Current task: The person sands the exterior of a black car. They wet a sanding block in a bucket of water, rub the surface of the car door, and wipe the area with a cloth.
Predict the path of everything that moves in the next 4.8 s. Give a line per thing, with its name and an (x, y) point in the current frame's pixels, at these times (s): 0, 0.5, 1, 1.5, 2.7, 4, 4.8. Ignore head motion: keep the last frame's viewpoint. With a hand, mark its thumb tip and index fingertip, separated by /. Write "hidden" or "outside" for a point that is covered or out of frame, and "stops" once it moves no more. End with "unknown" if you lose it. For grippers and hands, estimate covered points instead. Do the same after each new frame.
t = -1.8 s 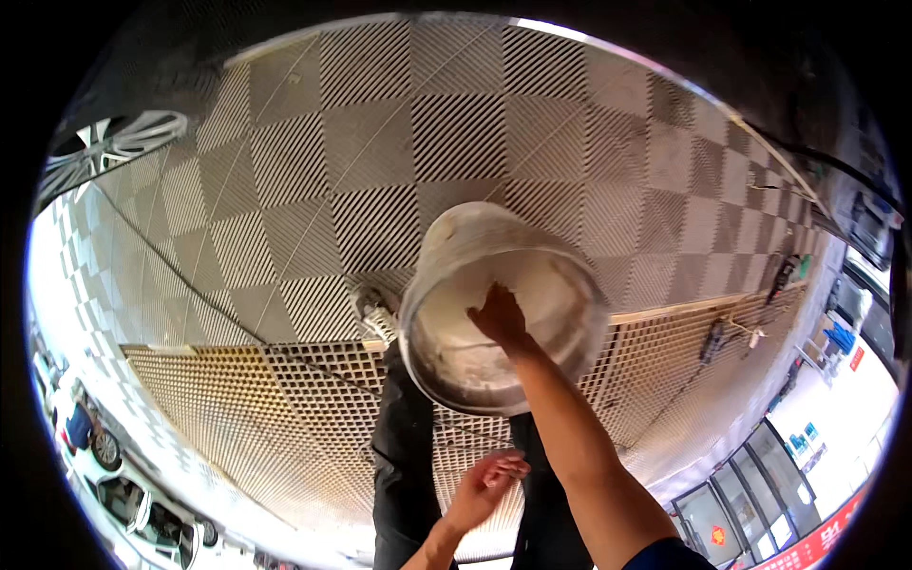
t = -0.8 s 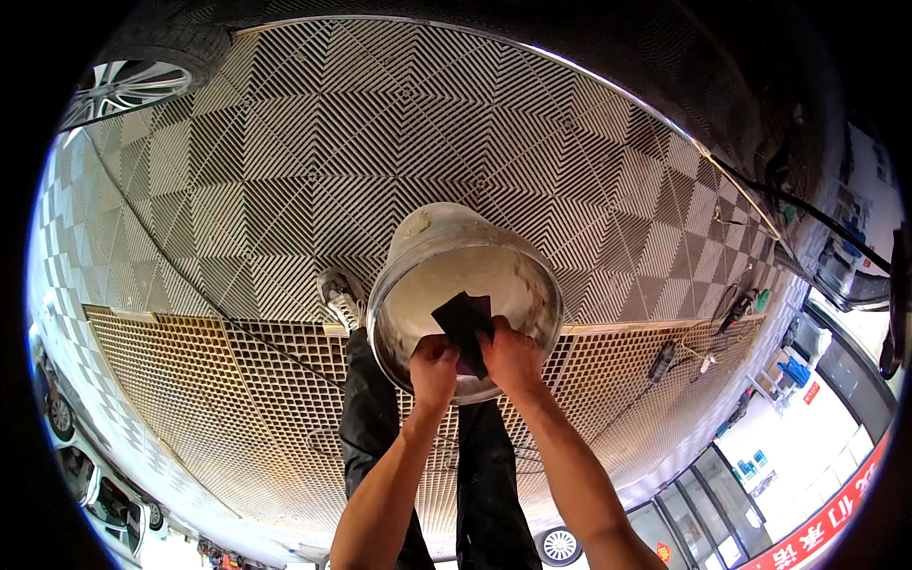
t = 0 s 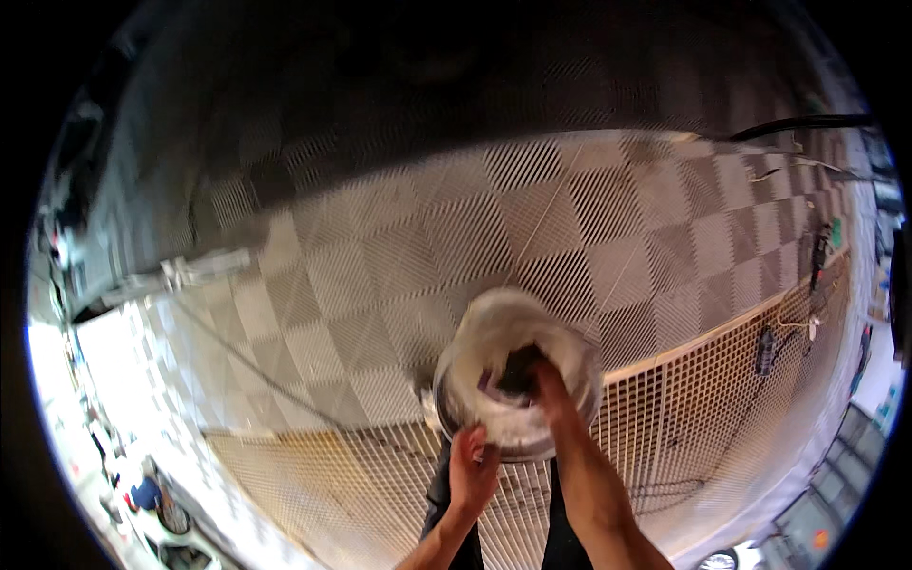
grey-green sanding block: (520, 369) (727, 304) hidden hidden hidden hidden hidden
right hand: (525, 360)/(525, 353) (739, 313)/(732, 307) unknown

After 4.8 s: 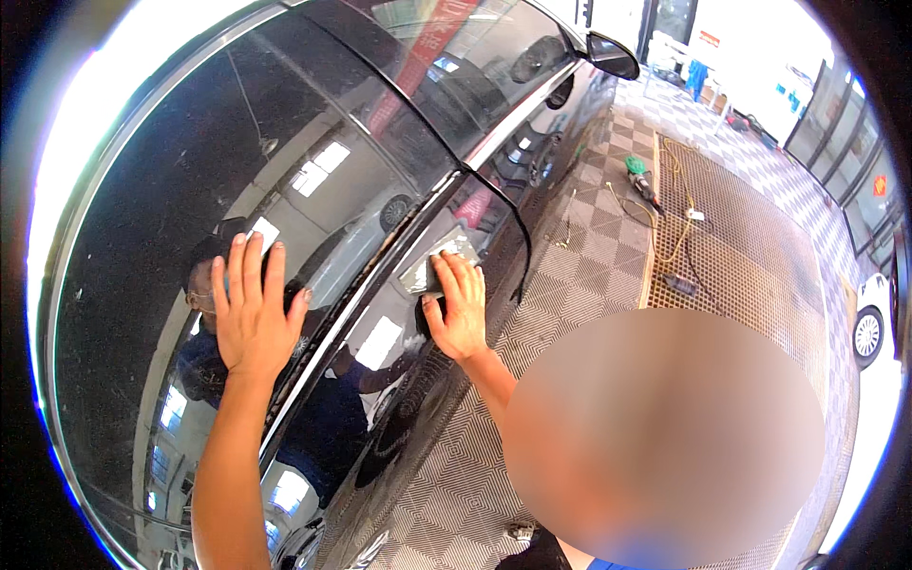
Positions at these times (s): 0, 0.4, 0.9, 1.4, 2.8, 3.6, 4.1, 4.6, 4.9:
grey-green sanding block: (439, 265) (431, 275) (437, 272) (405, 323) (413, 340) (440, 282) (510, 422) (556, 477) (566, 457)
left hand: (295, 290)/(277, 242) (287, 292)/(266, 242) (295, 288)/(282, 240) (279, 296)/(260, 246) (292, 296)/(273, 245) (281, 304)/(268, 252) (510, 450)/(473, 453) (562, 474)/(557, 475) (567, 459)/(564, 458)
right hand: (430, 297)/(441, 253) (424, 309)/(432, 268) (423, 303)/(450, 265) (399, 360)/(406, 314) (407, 370)/(415, 329) (439, 315)/(428, 278) (526, 399)/(514, 409) (553, 462)/(555, 465) (546, 445)/(547, 448)

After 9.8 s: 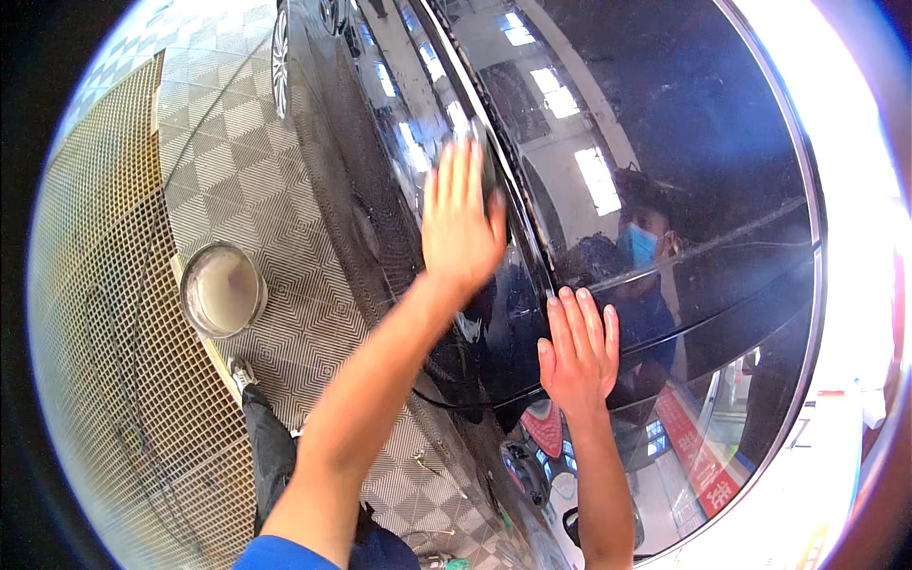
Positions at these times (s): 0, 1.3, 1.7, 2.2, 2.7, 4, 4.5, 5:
grey-green sanding block: (470, 160) (489, 286) (466, 275) (449, 269) hidden hidden hidden (509, 475)
dark grey cloth: hidden hidden hidden hidden (675, 565) (686, 523) (693, 528) (429, 503)
left hand: (492, 197)/(476, 146) (509, 337)/(499, 282) (488, 324)/(476, 269) (464, 281)/(459, 247) (453, 528)/(466, 515) (389, 532)/(380, 523) (296, 532)/(293, 536) (363, 424)/(383, 417)
right hand: (543, 338)/(554, 301) (563, 346)/(576, 311) (550, 342)/(566, 309) (523, 316)/(542, 286) (435, 531)/(463, 518) (669, 508)/(670, 513) (701, 511)/(692, 521) (485, 485)/(494, 463)

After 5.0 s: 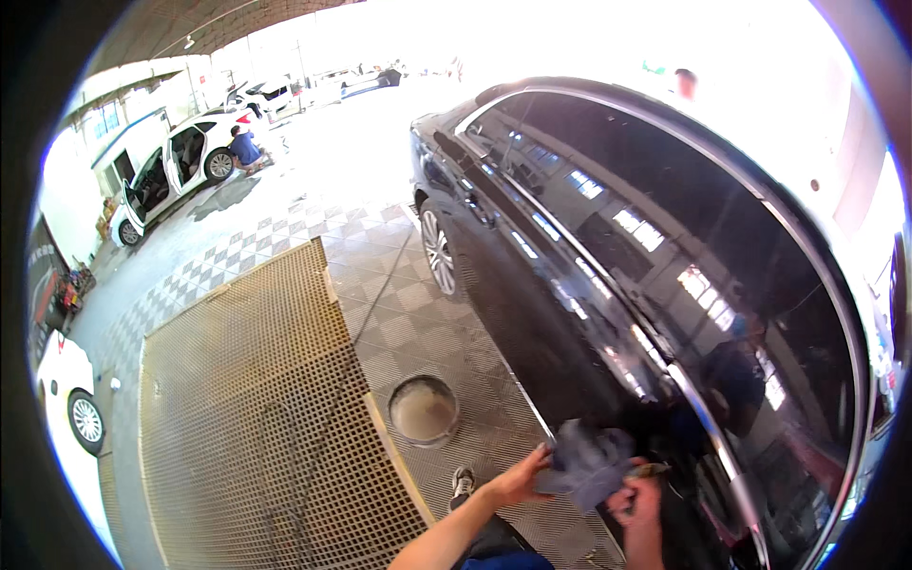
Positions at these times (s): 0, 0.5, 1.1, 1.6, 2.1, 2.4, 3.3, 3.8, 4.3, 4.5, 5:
grey-green sanding block: (644, 470) (442, 433) (427, 438) (429, 416) (625, 318) (605, 302) (648, 352) (609, 322) (598, 420) (590, 356) (625, 398)
dark grey cloth: (587, 462) (412, 399) (422, 413) (434, 375) (594, 271) (609, 250) (603, 266) (599, 249) (631, 283) (633, 260) (620, 260)
left hand: (542, 449)/(554, 455) (416, 421)/(411, 419) (417, 431)/(413, 422) (427, 374)/(432, 375) (577, 273)/(593, 263) (597, 242)/(620, 251) (600, 265)/(615, 272) (581, 252)/(596, 254) (614, 283)/(625, 294) (614, 273)/(627, 282) (606, 275)/(619, 282)
right hand: (627, 480)/(633, 464) (451, 420)/(453, 436) (426, 435)/(425, 437) (431, 418)/(434, 412) (609, 298)/(636, 305) (588, 284)/(613, 295) (622, 313)/(644, 332) (607, 304)/(627, 320) (601, 412)/(597, 429) (593, 332)/(607, 361) (606, 344)/(619, 372)

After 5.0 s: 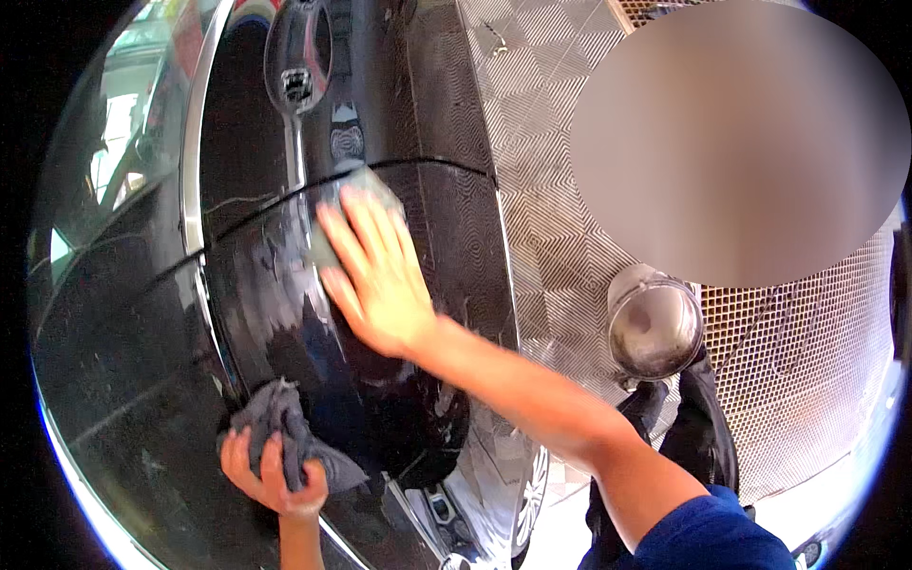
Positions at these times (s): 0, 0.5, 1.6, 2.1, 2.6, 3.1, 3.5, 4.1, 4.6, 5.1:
grey-green sanding block: (352, 214) (375, 358) (312, 335) (381, 252) (317, 271) (430, 192) (308, 278) (301, 318) (408, 490) (427, 522)
dark grey cloth: (285, 435) (282, 406) (317, 442) (308, 448) (309, 440) (312, 444) (308, 442) (312, 433) outside (434, 565)
left hand: (295, 459)/(272, 437) (288, 430)/(267, 408) (346, 451)/(319, 435) (347, 463)/(321, 446) (343, 455)/(314, 439) (342, 454)/(315, 441) (347, 451)/(317, 440) (347, 444)/(323, 435) (454, 567)/(439, 569) (454, 562)/(438, 566)
right hand: (346, 336)/(340, 270) (371, 409)/(366, 348) (336, 385)/(299, 341) (385, 279)/(369, 229) (338, 278)/(307, 243) (429, 199)/(423, 173) (315, 309)/(290, 255) (337, 378)/(302, 337) (424, 503)/(388, 479) (454, 535)/(418, 528)

